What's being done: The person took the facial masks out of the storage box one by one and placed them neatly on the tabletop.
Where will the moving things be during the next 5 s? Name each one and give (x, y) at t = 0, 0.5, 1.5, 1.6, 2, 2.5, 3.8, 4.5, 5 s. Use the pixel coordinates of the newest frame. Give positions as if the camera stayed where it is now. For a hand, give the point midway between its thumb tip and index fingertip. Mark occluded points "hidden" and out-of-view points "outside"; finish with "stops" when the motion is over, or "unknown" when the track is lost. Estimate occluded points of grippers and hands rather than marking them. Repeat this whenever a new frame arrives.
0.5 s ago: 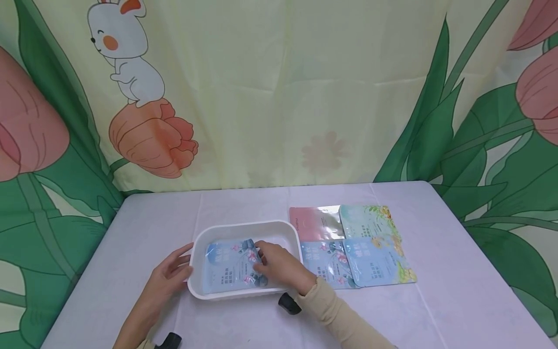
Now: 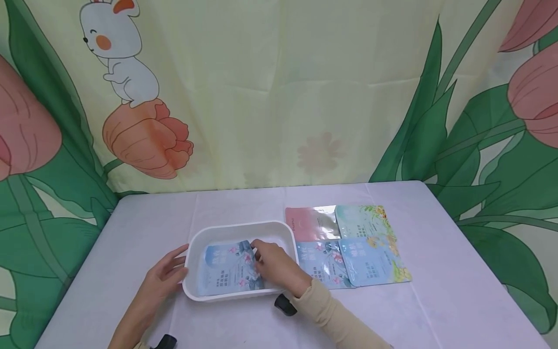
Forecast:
blue floral facial mask packet: (232, 268) (234, 264) (251, 256) (255, 257) (272, 245) (289, 243) (331, 249) (346, 272) (338, 286)
right hand: (253, 258) (255, 251) (274, 243) (278, 242) (297, 230) (316, 231) (362, 237) (374, 256) (365, 272)

